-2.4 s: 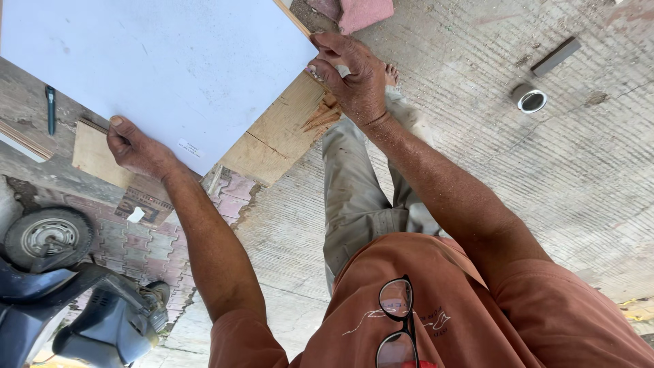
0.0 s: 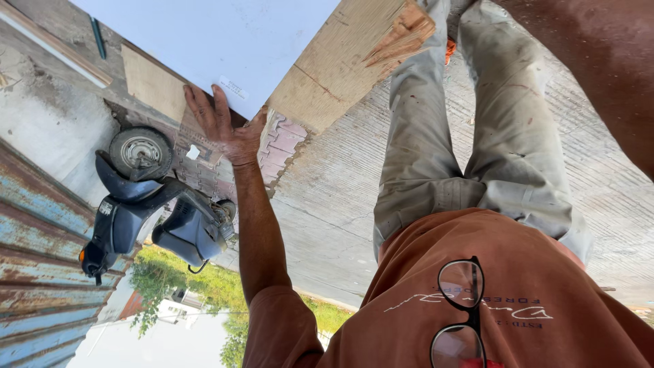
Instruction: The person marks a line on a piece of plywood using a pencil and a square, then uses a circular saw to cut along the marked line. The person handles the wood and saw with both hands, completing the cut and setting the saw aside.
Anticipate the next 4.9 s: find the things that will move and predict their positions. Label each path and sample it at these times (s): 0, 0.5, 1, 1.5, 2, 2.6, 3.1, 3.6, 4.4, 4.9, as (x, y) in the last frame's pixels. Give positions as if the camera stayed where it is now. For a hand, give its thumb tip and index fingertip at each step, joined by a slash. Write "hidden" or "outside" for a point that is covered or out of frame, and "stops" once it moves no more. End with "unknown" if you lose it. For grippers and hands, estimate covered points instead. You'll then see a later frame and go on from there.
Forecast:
white laminated board: (209, 26) (203, 10) outside outside outside (239, 12) outside outside outside outside
left hand: (267, 109)/(216, 85) (262, 111)/(212, 89) (262, 117)/(213, 94) (258, 125)/(208, 102) (261, 128)/(211, 106) (283, 103)/(240, 80) (299, 70)/(260, 51) (311, 34)/(265, 15) unknown

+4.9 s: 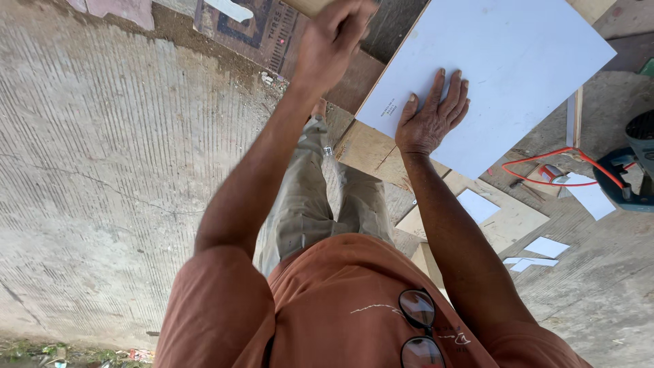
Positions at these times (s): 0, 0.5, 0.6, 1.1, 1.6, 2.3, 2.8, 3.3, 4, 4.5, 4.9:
white laminated board: (488, 70) (488, 70) (488, 70) (488, 70) (488, 70) (488, 70) (488, 70) (488, 70) (499, 78) (484, 180) (462, 231)
teal pen-shaped tool: hidden (325, 86) (337, 80) (359, 82) (378, 72) (374, 80) (371, 86) (353, 98) (392, 122) (378, 186) (374, 206)
right hand: (414, 93)/(442, 72) (420, 91)/(448, 69) (421, 92)/(449, 69) (421, 93)/(450, 70) (419, 92)/(449, 69) (419, 92)/(447, 70) (418, 93)/(447, 70) (416, 88)/(443, 66) (510, 126)/(551, 130) (499, 218)/(487, 219) (471, 268)/(455, 271)

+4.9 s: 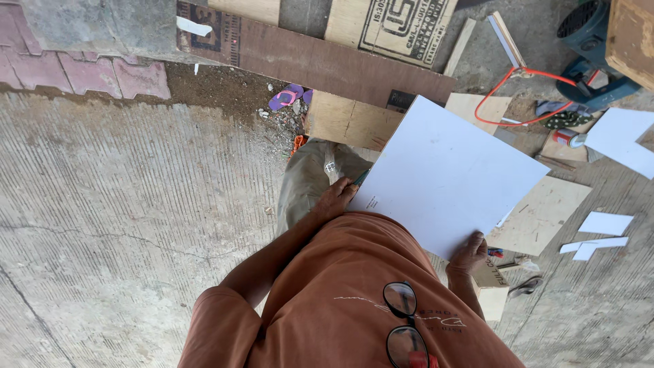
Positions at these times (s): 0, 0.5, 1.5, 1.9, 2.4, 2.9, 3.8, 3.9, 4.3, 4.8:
white laminated board: (447, 179) (449, 182) (460, 48) outside outside outside outside outside outside hidden
teal pen-shaped tool: (360, 179) (362, 178) (305, 115) (309, 154) (302, 148) (292, 106) (275, 95) (278, 90) (274, 88) (289, 67)
left hand: (355, 187)/(353, 186) (360, 185)/(356, 184) (308, 126)/(313, 127) (310, 162)/(315, 164) (305, 151)/(310, 153) (298, 110)/(302, 113) (296, 87)/(295, 94) (300, 80)/(298, 87) (301, 78)/(294, 88) (316, 83)/(314, 75)
right hand: (484, 229)/(470, 237) (482, 231)/(468, 232) (506, 92)/(493, 82) outside outside (419, 61)/(429, 38) (432, 91)/(448, 61) (428, 85)/(443, 57) (413, 110)/(421, 95) (365, 183)/(372, 167)

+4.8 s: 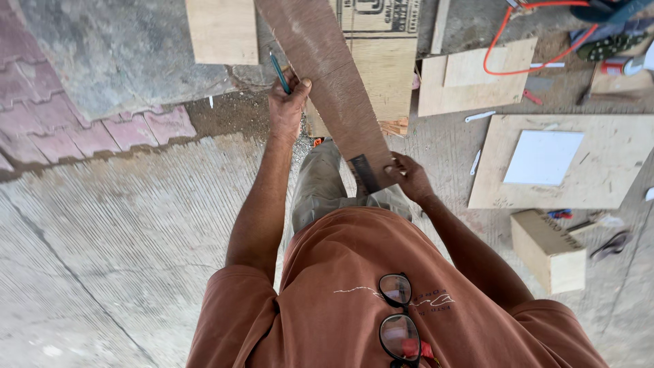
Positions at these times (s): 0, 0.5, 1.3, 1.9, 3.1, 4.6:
teal pen-shaped tool: (280, 75) (385, 48) (328, 127) (304, 157) (304, 160) (308, 165)
long brown plywood strip: (322, 66) (399, 72) (388, 54) stops
left hand: (310, 82)/(306, 75) (383, 62)/(385, 53) (340, 125)/(333, 129) (308, 160)/(306, 157) (310, 166)/(312, 164) (316, 170)/(316, 167)
right hand: (389, 170)/(392, 152) (386, 177)/(390, 163) (413, 162)/(418, 151) (437, 143)/(442, 130) (441, 146)/(447, 133) (444, 150)/(451, 137)

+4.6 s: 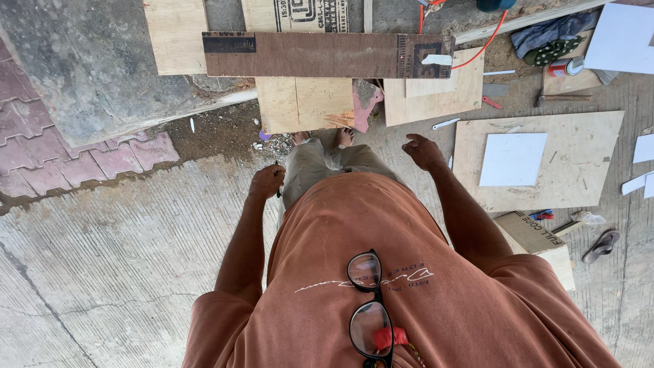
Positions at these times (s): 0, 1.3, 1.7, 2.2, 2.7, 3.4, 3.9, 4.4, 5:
teal pen-shaped tool: (276, 169) (276, 174) (276, 171) (278, 170) (268, 140) (252, 90) (299, 65) (308, 38) hidden
long brown plywood strip: (328, 55) (328, 55) (328, 55) (328, 55) (328, 55) (328, 55) (330, 55) (345, 26) (343, 23)
left hand: (284, 173)/(285, 171) (282, 177)/(284, 175) (282, 175)/(285, 173) (282, 175)/(286, 172) (253, 110)/(255, 103) (263, 83)/(255, 70) (315, 98)/(309, 60) (327, 73)/(318, 33) outside
right hand: (401, 145)/(408, 135) (395, 145)/(402, 133) (397, 147)/(403, 135) (398, 147)/(404, 136) (393, 136)/(397, 125) (487, 2)/outside outside outside (394, 132)/(394, 124)

